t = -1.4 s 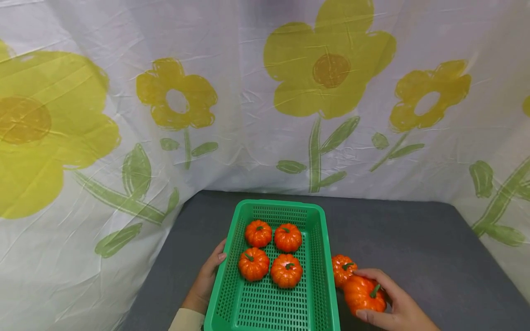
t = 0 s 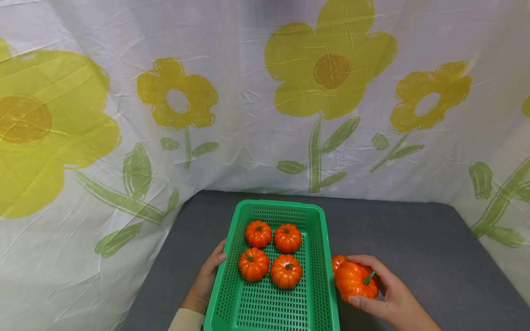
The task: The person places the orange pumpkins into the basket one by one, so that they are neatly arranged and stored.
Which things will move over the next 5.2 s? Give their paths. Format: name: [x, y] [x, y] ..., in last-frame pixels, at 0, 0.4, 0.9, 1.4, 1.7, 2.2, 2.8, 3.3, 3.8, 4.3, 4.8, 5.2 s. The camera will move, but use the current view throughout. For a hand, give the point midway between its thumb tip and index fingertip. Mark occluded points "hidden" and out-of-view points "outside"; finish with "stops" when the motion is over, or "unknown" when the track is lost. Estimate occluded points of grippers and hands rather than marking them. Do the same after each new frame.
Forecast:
small orange pumpkin: [356, 282] [355, 279] [348, 278] [335, 277] [325, 276] [311, 275] [300, 272] [292, 268] [287, 264] [282, 264] [270, 264] [260, 268]
right hand: [343, 275] [342, 272] [336, 270] [321, 271] [312, 271] [298, 271] [287, 267] [279, 263] [272, 260] [265, 258] [253, 263] [244, 268]

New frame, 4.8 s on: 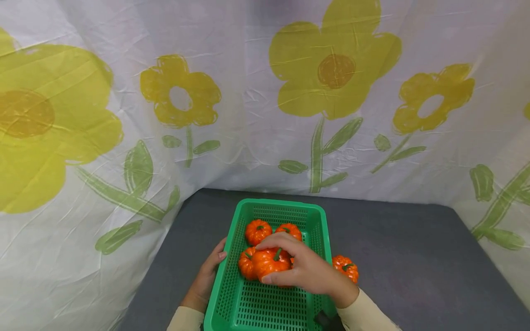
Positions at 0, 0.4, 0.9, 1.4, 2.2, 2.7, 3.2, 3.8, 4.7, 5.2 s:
small orange pumpkin: [272, 264] [262, 267] [252, 267] [243, 273] [240, 289] [241, 301] [244, 306] stops
right hand: [255, 263] [245, 267] [237, 263] [229, 273] [228, 293] [230, 305] [235, 310] [233, 305] [231, 284] [242, 268]

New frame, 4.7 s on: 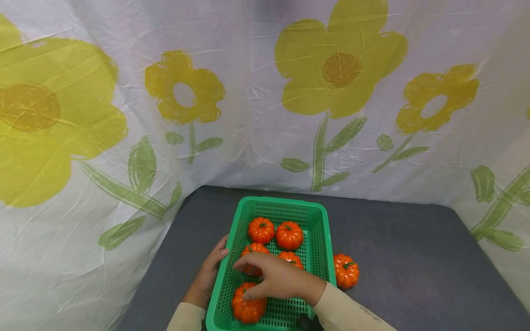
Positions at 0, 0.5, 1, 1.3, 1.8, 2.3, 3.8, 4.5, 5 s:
right hand: [234, 281] [244, 265] [260, 246] [273, 236] [291, 224] [310, 222] [333, 256] [334, 261] [341, 258]

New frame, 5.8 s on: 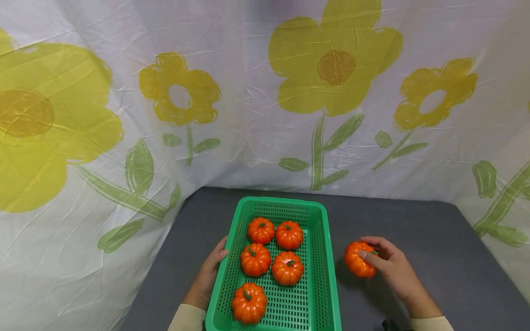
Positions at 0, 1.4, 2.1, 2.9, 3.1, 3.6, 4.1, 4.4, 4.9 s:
small orange pumpkin: [361, 259] [327, 260] [310, 272] [292, 285] [288, 288] [281, 299] [282, 307] [283, 308] [284, 312]
right hand: [354, 244] [319, 248] [300, 258] [281, 271] [278, 273] [267, 286] [266, 299] [267, 302] [267, 307]

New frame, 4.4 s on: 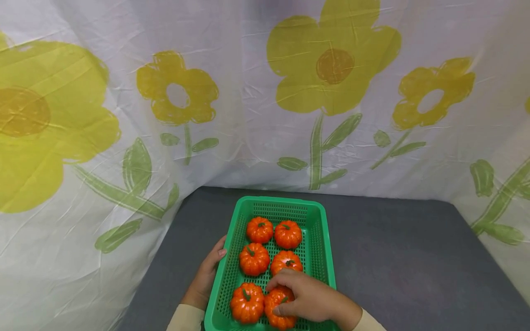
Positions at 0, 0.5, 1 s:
right hand: [265, 302] [266, 307] [267, 289]

